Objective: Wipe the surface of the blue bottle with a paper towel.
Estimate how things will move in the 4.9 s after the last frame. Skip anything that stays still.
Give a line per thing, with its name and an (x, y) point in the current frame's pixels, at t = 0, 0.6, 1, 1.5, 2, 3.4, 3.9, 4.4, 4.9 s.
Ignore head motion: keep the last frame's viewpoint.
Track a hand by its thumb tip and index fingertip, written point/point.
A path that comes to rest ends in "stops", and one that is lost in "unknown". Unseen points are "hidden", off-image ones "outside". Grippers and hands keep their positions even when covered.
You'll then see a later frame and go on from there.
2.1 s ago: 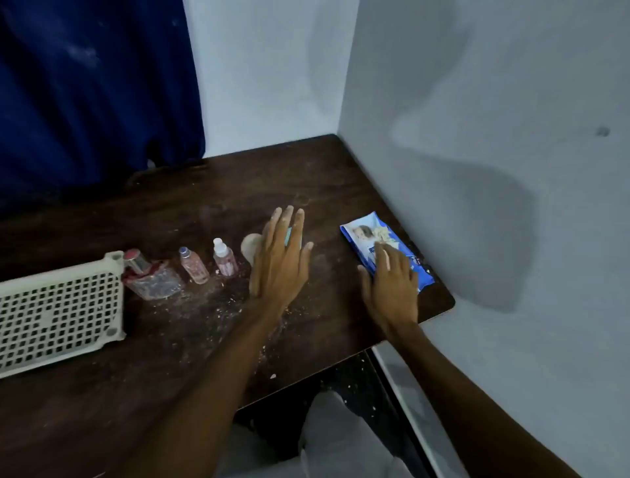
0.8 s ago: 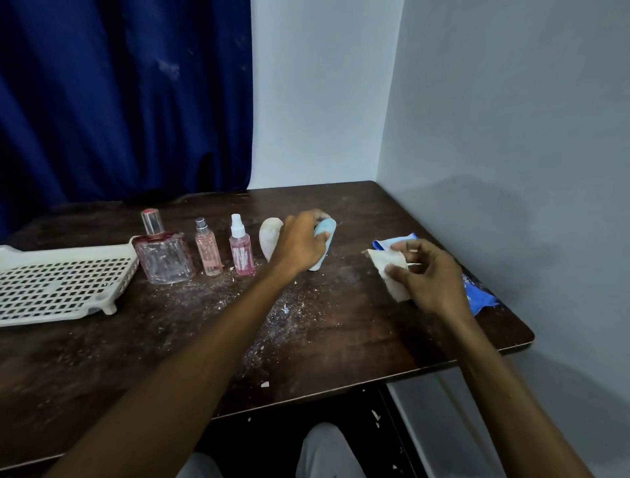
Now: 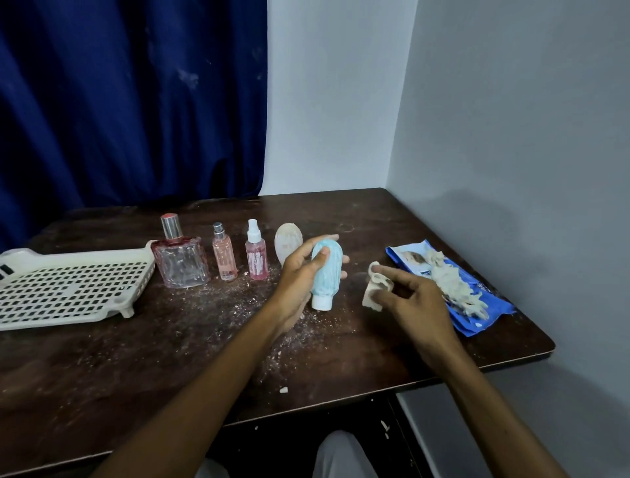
small crumpled white paper towel: (377, 288) (363, 279) (334, 256) (325, 237) (327, 240) (330, 242) (342, 247) (336, 247) (333, 243)
left hand: (327, 249)/(337, 238) (312, 243)/(331, 232) (312, 246)/(330, 233) (311, 246)/(327, 233) (311, 244)/(327, 229) (305, 243)/(325, 235) (310, 246)/(331, 238) (311, 247)/(328, 235) (314, 249)/(329, 237)
right hand: (374, 291)/(372, 265) (363, 279)/(360, 262) (342, 257)/(333, 245) (324, 246)/(320, 235) (328, 244)/(328, 231) (332, 244)/(329, 234) (340, 246)/(336, 237) (333, 248)/(332, 235) (332, 246)/(331, 231)

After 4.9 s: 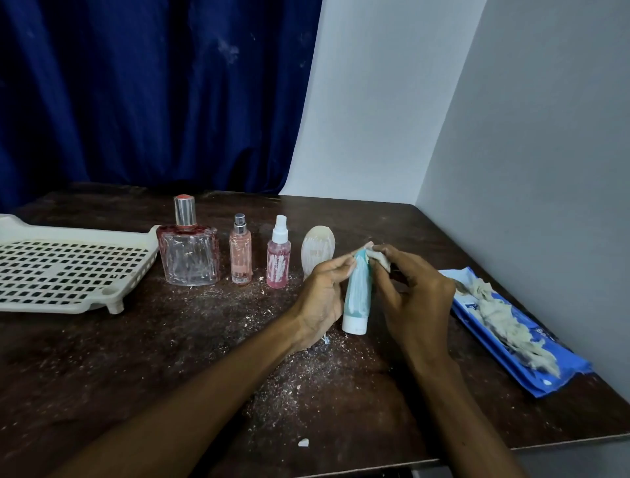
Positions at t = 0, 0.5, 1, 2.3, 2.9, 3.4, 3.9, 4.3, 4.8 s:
small crumpled white paper towel: (379, 259) (377, 263) (375, 261) (383, 264) (380, 275) (380, 274) (375, 274) (374, 271) (369, 270)
left hand: (351, 264)/(370, 252) (357, 269)/(374, 250) (369, 264)/(374, 244) (339, 257)/(365, 249) (338, 258)/(366, 250) (346, 262)/(371, 249) stops
right hand: (377, 263)/(379, 244) (377, 270)/(380, 252) (379, 267)/(380, 248) (386, 268)/(384, 250) (379, 277)/(376, 260) stops

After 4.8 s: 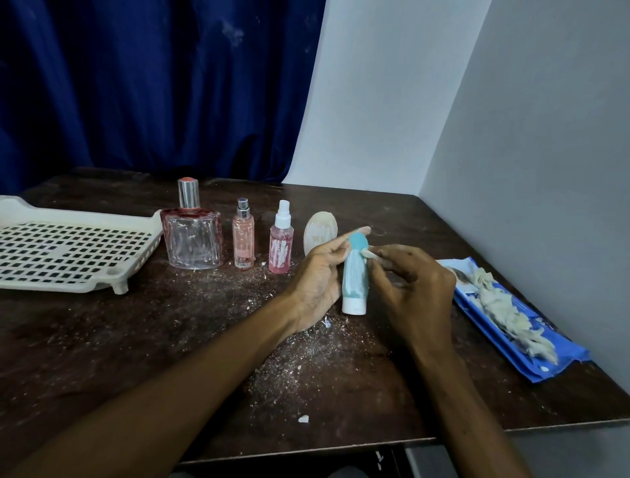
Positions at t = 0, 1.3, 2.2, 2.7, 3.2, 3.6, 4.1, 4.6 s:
small crumpled white paper towel: (370, 255) (369, 257) (384, 275) (380, 285) (371, 295) (370, 294) (363, 306) (368, 301)
left hand: (346, 247)/(367, 233) (352, 252)/(368, 232) (338, 241)/(361, 235) (339, 238)/(364, 238) (338, 237)/(364, 234) (338, 236)/(360, 232) (341, 238)/(362, 234) (350, 239)/(366, 235)
right hand: (375, 261)/(375, 244) (359, 256)/(386, 244) (393, 273)/(388, 255) (376, 287)/(378, 272) (371, 295)/(371, 283) (366, 294)/(369, 283) (358, 306)/(362, 295) (362, 302)/(364, 292)

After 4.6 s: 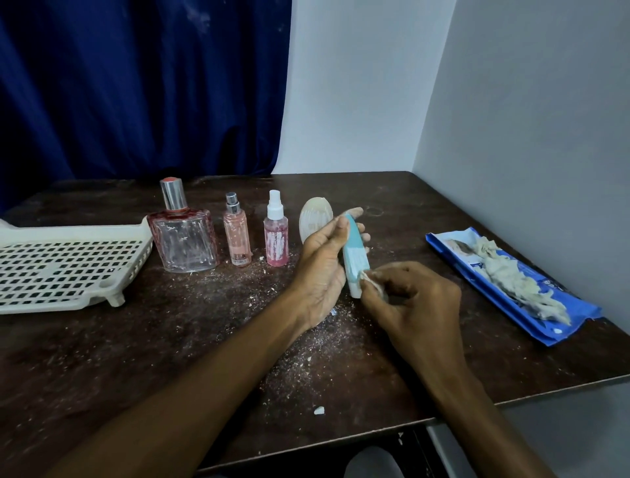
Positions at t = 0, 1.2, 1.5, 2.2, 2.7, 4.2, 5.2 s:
small crumpled white paper towel: (372, 283) (370, 267) (369, 264) (363, 254) (364, 278) (380, 270) (379, 264)
left hand: (346, 222)/(362, 216) (356, 225)/(364, 213) (359, 226)/(366, 211) (367, 227)/(374, 208) (357, 223)/(364, 206) (335, 222)/(367, 220) (339, 223)/(372, 223)
right hand: (365, 284)/(367, 274) (369, 274)/(370, 258) (370, 272)/(373, 256) (368, 267)/(369, 250) (366, 286)/(368, 269) (381, 272)/(380, 263) (381, 270)/(382, 263)

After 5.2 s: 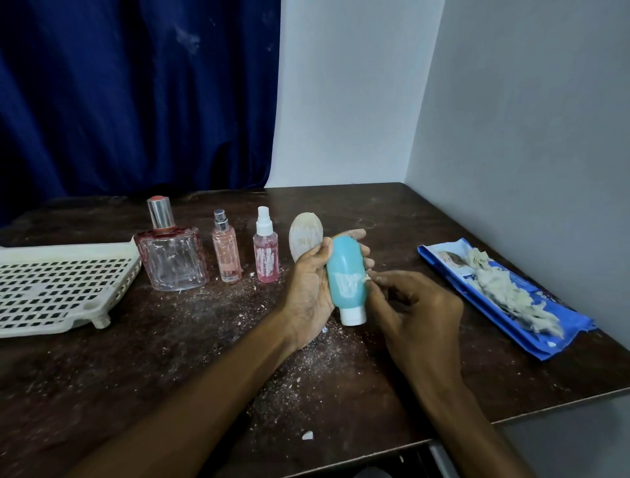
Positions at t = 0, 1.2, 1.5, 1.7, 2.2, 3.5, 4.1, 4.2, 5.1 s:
small crumpled white paper towel: (370, 280) (365, 281) (363, 280) (367, 275) (363, 292) (366, 298) (365, 300) (366, 291) (367, 288)
left hand: (330, 238)/(363, 238) (332, 239)/(366, 237) (334, 241)/(365, 236) (336, 241)/(367, 236) (331, 241)/(360, 235) (335, 243)/(358, 231) (339, 243)/(359, 231) stops
right hand: (372, 286)/(372, 279) (371, 287)/(372, 280) (368, 289)/(367, 279) (372, 279)/(371, 271) (366, 299)/(366, 289) (364, 300)/(365, 292) (361, 299)/(363, 291) (364, 292)/(365, 286) (366, 289)/(368, 283)

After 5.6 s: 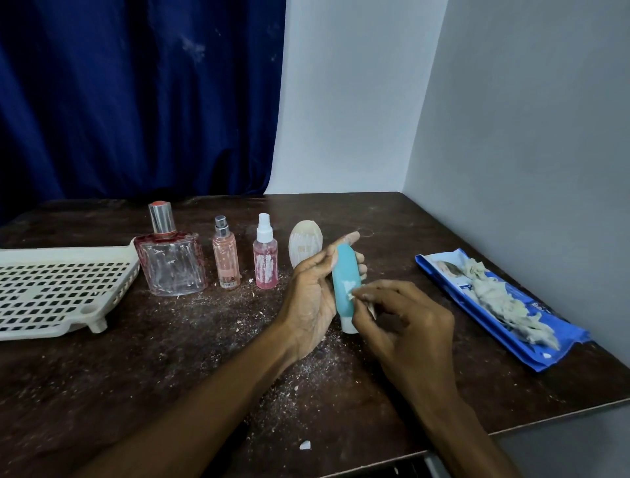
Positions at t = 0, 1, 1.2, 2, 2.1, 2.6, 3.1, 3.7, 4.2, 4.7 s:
light blue bottle with white cap: (346, 286) (350, 283) (348, 288) (352, 289) (354, 289) (349, 287) (351, 299) (356, 298) (344, 292) (346, 294)
small crumpled white paper towel: (358, 300) (349, 286) (348, 284) (349, 246) (354, 245) (378, 290) (365, 289) (363, 259) (399, 248) (390, 270)
left hand: (337, 250)/(358, 238) (343, 252)/(360, 237) (339, 251)/(359, 237) (342, 254)/(365, 245) (345, 252)/(369, 248) (324, 246)/(354, 245) (343, 250)/(361, 261) (353, 250)/(380, 252) (348, 241)/(375, 251) (333, 248)/(373, 260)
right hand: (361, 302)/(359, 291) (356, 304)/(356, 295) (357, 293)/(358, 277) (358, 251)/(355, 240) (365, 248)/(361, 239) (384, 287)/(384, 279) (374, 294)/(372, 282) (374, 263)/(372, 251) (412, 241)/(412, 220) (382, 269)/(388, 252)

